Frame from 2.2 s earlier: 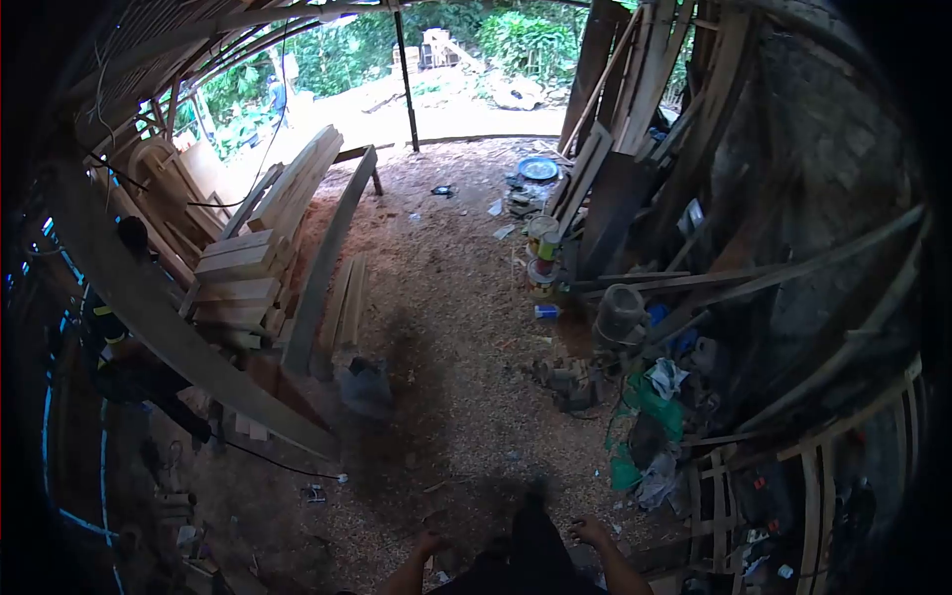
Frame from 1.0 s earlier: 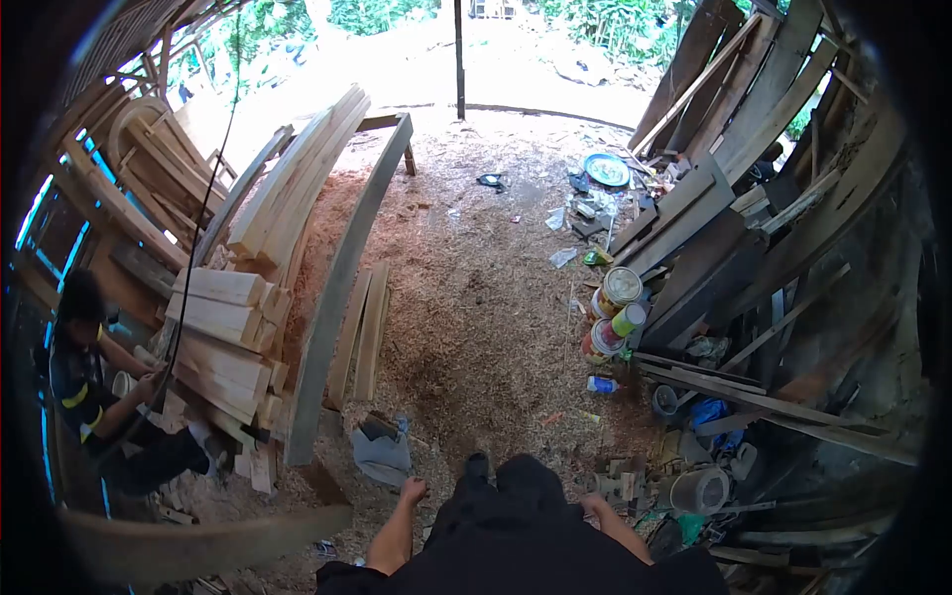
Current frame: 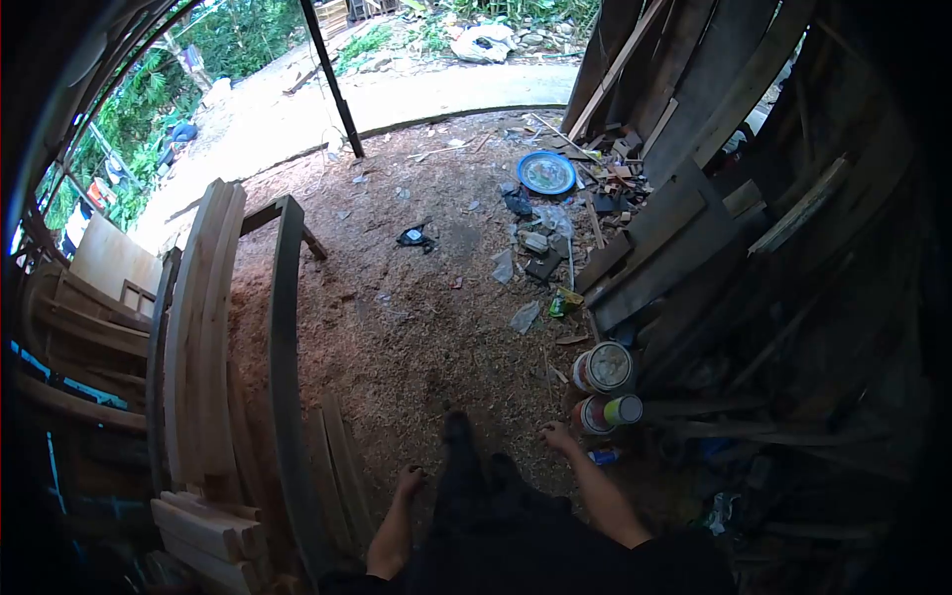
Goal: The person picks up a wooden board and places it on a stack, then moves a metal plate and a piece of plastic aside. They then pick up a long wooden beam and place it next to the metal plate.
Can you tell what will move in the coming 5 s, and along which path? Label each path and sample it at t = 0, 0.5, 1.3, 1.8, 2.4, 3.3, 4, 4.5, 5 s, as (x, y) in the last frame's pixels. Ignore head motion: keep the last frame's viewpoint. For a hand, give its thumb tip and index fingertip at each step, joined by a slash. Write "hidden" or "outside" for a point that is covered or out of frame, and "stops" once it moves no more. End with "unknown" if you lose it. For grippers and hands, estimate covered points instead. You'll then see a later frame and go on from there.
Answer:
left hand: (420, 472)/(420, 467) (395, 347)/(396, 348) (414, 202)/(413, 208) (455, 144)/(455, 149) (487, 114)/(487, 118) (542, 100)/(542, 104) (560, 117)/(558, 121) (621, 128)/(621, 132) (655, 154)/(655, 157)
right hand: (542, 430)/(540, 429) (545, 398)/(549, 398) (525, 228)/(524, 233) (532, 248)/(530, 252) (522, 160)/(522, 167) (553, 137)/(551, 141) (604, 155)/(608, 165) (639, 159)/(638, 164) (662, 188)/(666, 196)

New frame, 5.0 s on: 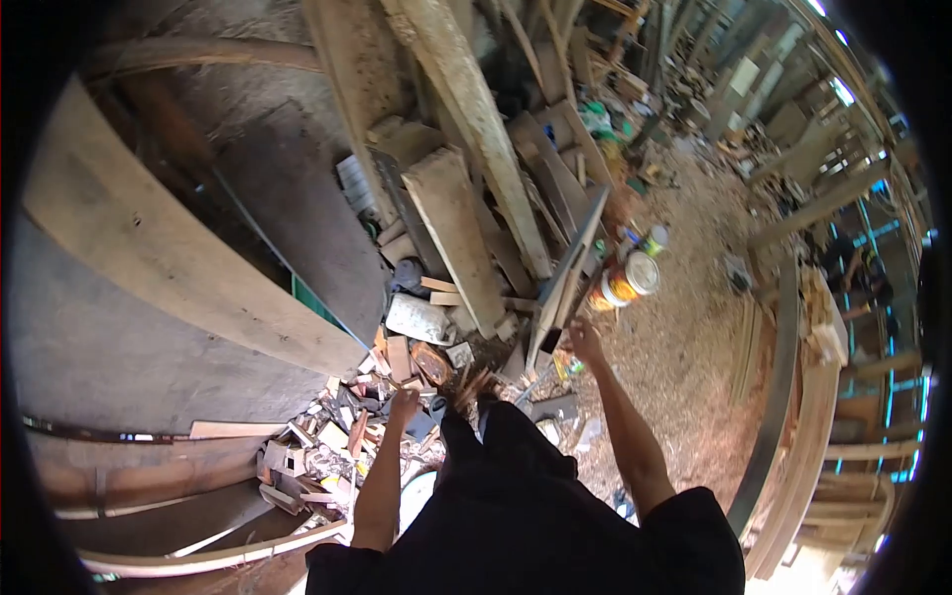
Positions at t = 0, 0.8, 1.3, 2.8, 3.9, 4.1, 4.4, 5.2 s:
long notched wooden board: (567, 297) (561, 290) (567, 295) (746, 291) (800, 232) (800, 211) (786, 172) (774, 129)
left hand: (420, 397)/(417, 394) (594, 295)/(594, 269) (613, 285)/(602, 267) (775, 306)/(767, 300) (820, 232)/(815, 235) (818, 210)/(814, 213) (802, 178)/(798, 180) (786, 129)/(785, 132)
right hand: (571, 328)/(574, 316) (593, 270)/(595, 244) (625, 271)/(627, 253) (761, 318)/(755, 312) (814, 252)/(808, 253) (815, 228)/(809, 230) (803, 193)/(799, 193) (786, 143)/(783, 145)

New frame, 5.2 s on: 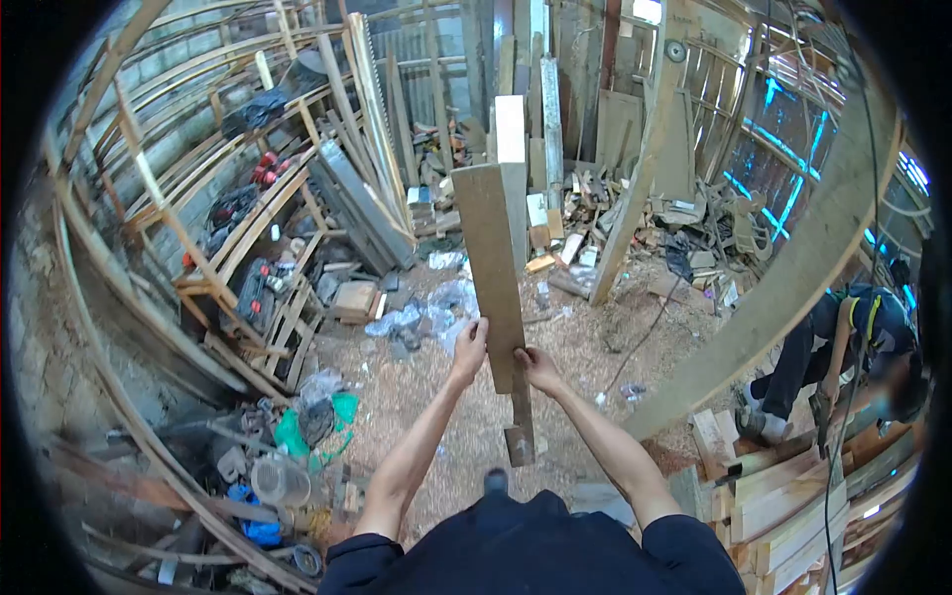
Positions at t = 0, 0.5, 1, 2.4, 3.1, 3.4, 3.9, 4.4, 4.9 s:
long notched wooden board: (497, 297) (478, 216) (448, 182) (539, 136) (534, 149) (537, 145) (539, 224) stops
left hand: (483, 322)/(492, 328) (470, 227)/(474, 232) (445, 196)/(449, 201) (534, 137)/(533, 138) (529, 150)/(528, 152) (533, 142)/(530, 144) (531, 144)/(528, 143) (527, 159)/(523, 162) (484, 249)/(485, 249)
right hand: (515, 354)/(515, 358) (497, 258)/(500, 265) (466, 196)/(468, 202) (544, 134)/(546, 137) (540, 146)/(541, 147) (542, 142)/(544, 140) (543, 147)/(546, 143) (544, 161)/(544, 162) (506, 220)/(507, 223)

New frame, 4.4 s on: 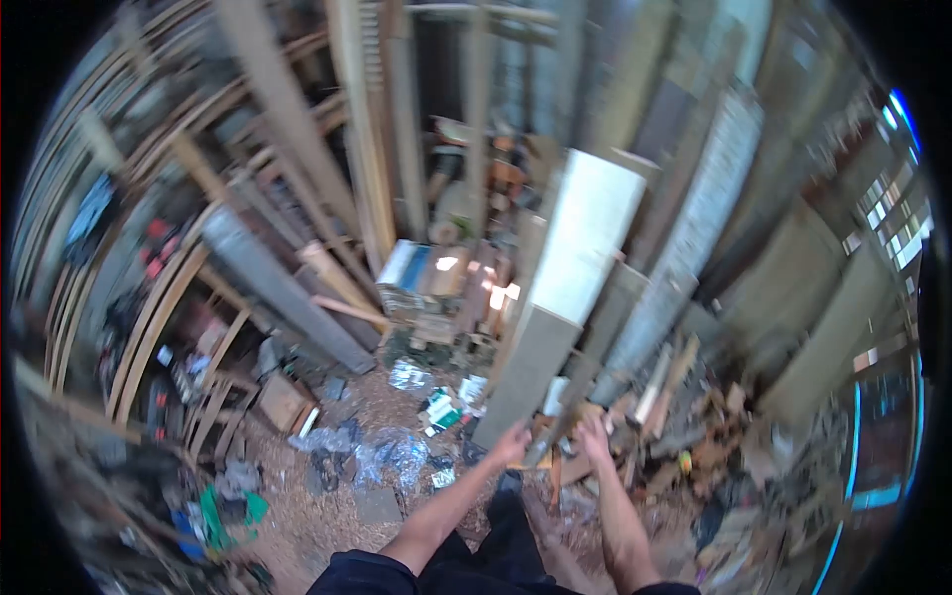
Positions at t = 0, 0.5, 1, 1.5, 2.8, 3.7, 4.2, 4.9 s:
left hand: (531, 433)/(527, 420) (337, 583)/(340, 581) outside outside outside unknown
right hand: (581, 424)/(588, 412) (410, 538)/(412, 538) (311, 573)/(315, 572) outside outside outside unknown

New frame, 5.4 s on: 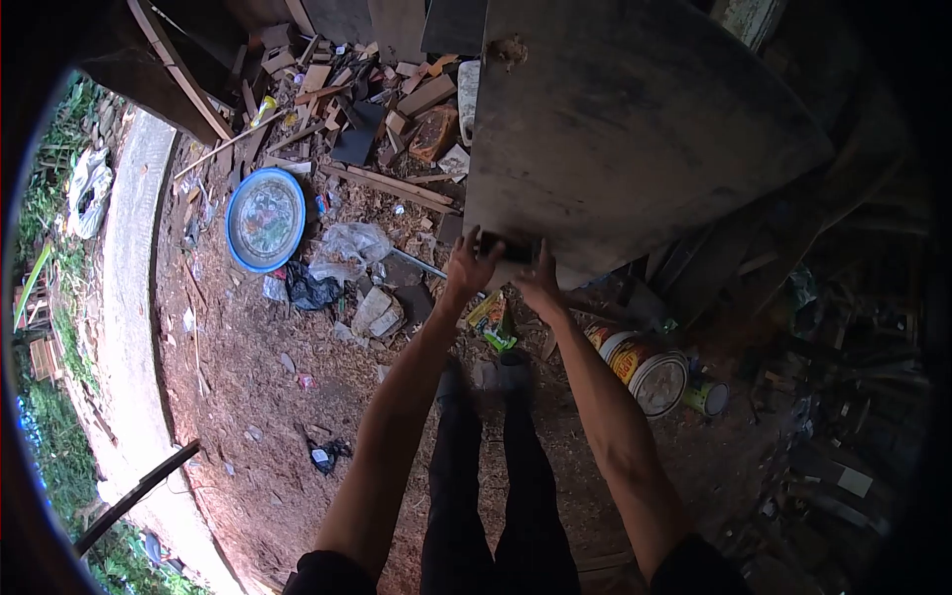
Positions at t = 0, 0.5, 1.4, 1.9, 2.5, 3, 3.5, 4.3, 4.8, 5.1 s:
rusty rectangular metal tube: (506, 259) (488, 309) (667, 581) outside (767, 573) (796, 535) (825, 517) (845, 471) (858, 444) (870, 425)
left hand: (494, 242)/(475, 228) (469, 336)/(472, 305) unknown
right hand: (513, 277)/(542, 242) (507, 346)/(519, 316) outside outside outside (798, 569)/(794, 562) (828, 546)/(824, 539) (854, 488)/(847, 485) (869, 463)/(865, 458) (879, 443)/(877, 437)

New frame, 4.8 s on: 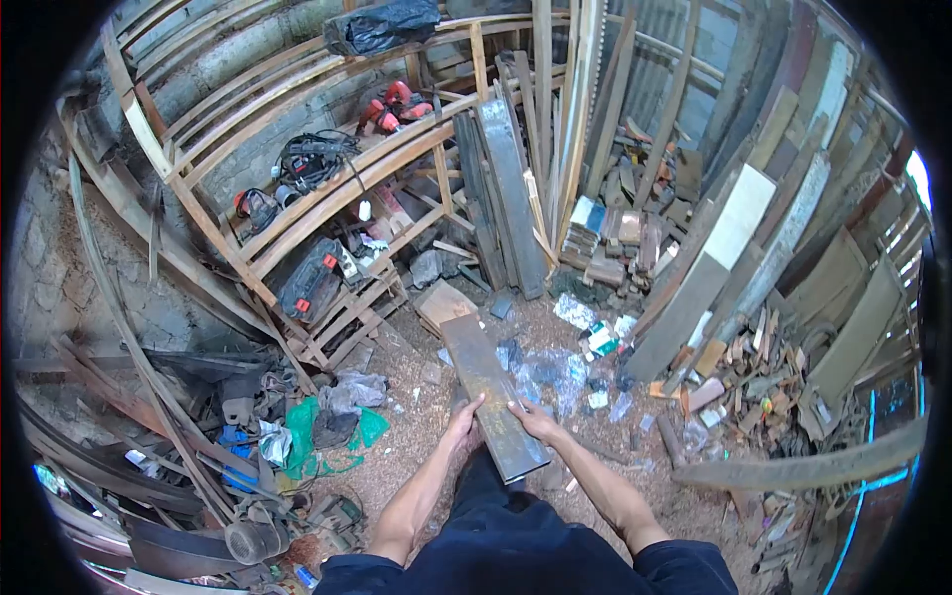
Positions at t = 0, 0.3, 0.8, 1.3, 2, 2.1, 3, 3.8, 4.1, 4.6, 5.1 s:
rusty rectangular metal tube: (494, 397) (493, 327) (514, 246) (533, 265) (506, 302) (499, 302) (481, 310) stops
crumpled clear plastic wrap: (553, 375) (553, 375) (553, 375) (553, 375) (553, 375) (553, 375) (553, 375) (553, 375) (540, 381) (556, 395) (573, 379)
left hand: (483, 395)/(491, 399) (485, 319)/(484, 319) (513, 237)/(502, 235) (530, 242)/(524, 257) (514, 298)/(513, 307) (507, 299)/(504, 309) (505, 319)/(504, 329) (512, 369)/(510, 371) (530, 398)/(527, 399) (547, 387)/(541, 386) (541, 376)/(532, 376)
right hand: (512, 404)/(513, 399) (509, 325)/(514, 314) (524, 223)/(525, 230) (545, 241)/(539, 237) (519, 289)/(520, 289) (509, 288)/(510, 291) (503, 310)/(500, 302) (536, 326)/(528, 326) (533, 346)/(524, 341) (566, 391)/(560, 394) (556, 366)/(552, 361)

